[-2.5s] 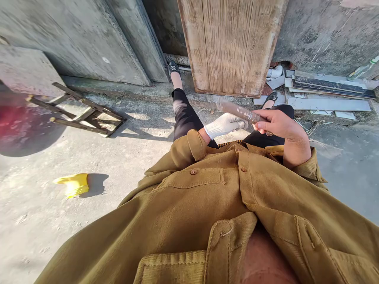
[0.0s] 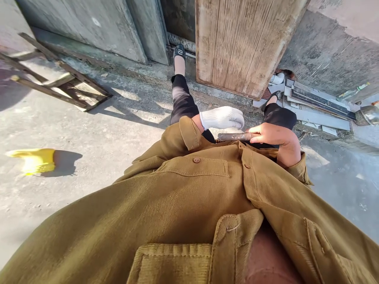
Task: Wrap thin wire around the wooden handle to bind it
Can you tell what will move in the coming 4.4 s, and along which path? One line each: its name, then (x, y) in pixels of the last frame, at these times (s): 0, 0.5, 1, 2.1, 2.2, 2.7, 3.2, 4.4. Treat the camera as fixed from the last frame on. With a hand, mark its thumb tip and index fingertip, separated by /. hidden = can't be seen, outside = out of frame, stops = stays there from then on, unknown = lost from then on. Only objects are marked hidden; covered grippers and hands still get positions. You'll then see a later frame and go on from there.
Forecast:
wooden tool handle: (244, 136) (264, 103) (243, 135) (249, 117) (255, 114) (252, 117) (258, 112) (262, 109)
thin metal wire: hidden (252, 112) hidden (244, 121) (244, 121) (247, 123) (249, 118) (253, 114)
left hand: (240, 125)/(240, 130) (246, 128)/(244, 132) (235, 121)/(234, 124) (236, 124)/(235, 129) (238, 131)/(236, 136) (237, 130)/(235, 134) (242, 127)/(238, 131) (241, 119)/(241, 124)
right hand: (251, 142)/(248, 142) (260, 110)/(261, 114) (248, 137)/(244, 137) (243, 124)/(248, 121) (246, 121)/(251, 121) (252, 125)/(252, 126) (256, 123)/(256, 124) (259, 120)/(256, 121)

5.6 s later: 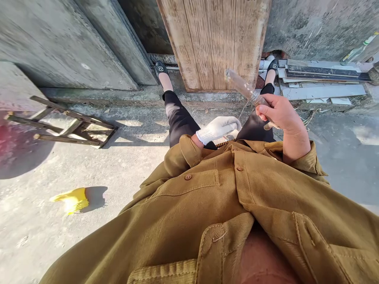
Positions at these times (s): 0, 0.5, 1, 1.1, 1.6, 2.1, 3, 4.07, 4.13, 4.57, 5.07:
wooden tool handle: (255, 97) (245, 135) (245, 114) (247, 105) (243, 128) (242, 122) (240, 140) (241, 138) (240, 137) (252, 101) (242, 135)
thin metal wire: (243, 110) (243, 114) (242, 119) (240, 114) (240, 120) (240, 125) (236, 135) (236, 131) (236, 132) (243, 115) hidden
left hand: (237, 124)/(239, 130) (232, 125)/(232, 129) (234, 123)/(236, 129) (235, 125)/(238, 131) (226, 121)/(229, 122) (233, 129)/(235, 131) (231, 128)/(232, 131) (229, 119)/(231, 123) (229, 119)/(231, 123) (238, 131)/(238, 137) (231, 126)/(232, 129)
right hand: (252, 109)/(259, 111) (247, 142)/(248, 139) (246, 125)/(245, 124) (247, 117)/(249, 117) (248, 134)/(247, 133) (250, 131)/(246, 129) (248, 143)/(243, 138) (246, 143)/(242, 140) (246, 141)/(242, 139) (249, 112)/(252, 114) (247, 140)/(243, 139)

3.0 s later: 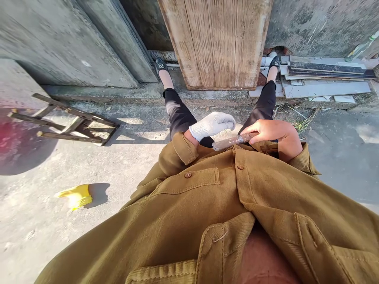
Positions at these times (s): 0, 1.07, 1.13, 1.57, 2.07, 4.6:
wooden tool handle: (240, 139) (242, 137) (240, 135) (252, 99) (242, 134) (240, 132)
thin metal wire: (237, 133) (237, 130) (237, 130) (243, 113) hidden hidden
left hand: (232, 126)/(233, 129) (230, 117)/(231, 121) (230, 117)/(232, 121) (238, 130)/(238, 135) (232, 125)/(233, 128) (227, 120)/(228, 124)
right hand: (249, 141)/(244, 137) (247, 141)/(243, 139) (247, 139)/(242, 137) (250, 110)/(253, 111) (247, 138)/(243, 138) (246, 137)/(240, 135)

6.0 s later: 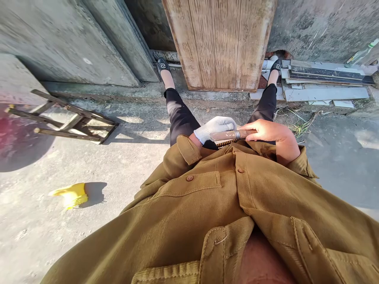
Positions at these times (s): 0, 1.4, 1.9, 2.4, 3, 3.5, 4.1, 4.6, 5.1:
wooden tool handle: (239, 135) (247, 104) (245, 119) (245, 112) (253, 104) (242, 135) (253, 98) (244, 134) (263, 91)
thin metal wire: (237, 133) (242, 110) (243, 112) (244, 113) (245, 114) (238, 132) (245, 111) (246, 109) (247, 108)
right hand: (245, 140)/(237, 136) (248, 117)/(244, 114) (248, 124)/(246, 123) (248, 123)/(241, 118) (251, 113)/(252, 112) (249, 141)/(240, 138) (254, 108)/(253, 107) (251, 137)/(245, 135) (258, 103)/(253, 100)

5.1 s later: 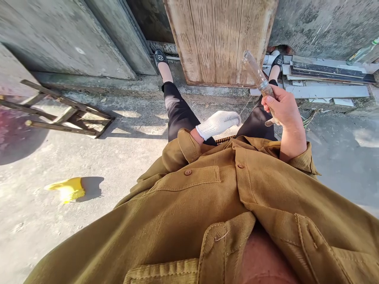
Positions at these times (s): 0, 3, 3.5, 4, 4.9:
wooden tool handle: (264, 86) (241, 130) (251, 101) (250, 107) (247, 95)
thin metal wire: (248, 103) (239, 127) (245, 110) (246, 111) (238, 104)
left hand: (237, 122)/(238, 127) (230, 114)/(231, 119) (237, 125)/(236, 131) (235, 118)/(235, 124) (231, 116)/(232, 123)
right hand: (259, 98)/(254, 96) (250, 135)/(241, 133) (252, 109)/(252, 110) (254, 118)/(247, 116) (250, 110)/(244, 107)

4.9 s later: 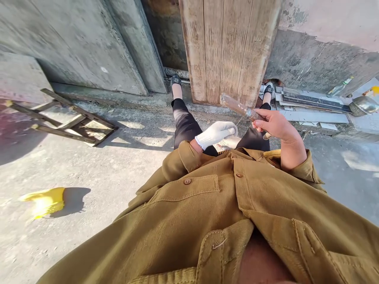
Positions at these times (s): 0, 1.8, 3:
wooden tool handle: (249, 113) hidden (247, 132)
thin metal wire: (240, 120) (240, 144) (245, 136)
left hand: (235, 129)/(235, 136) (239, 134)/(239, 138) (240, 136)/(238, 143)

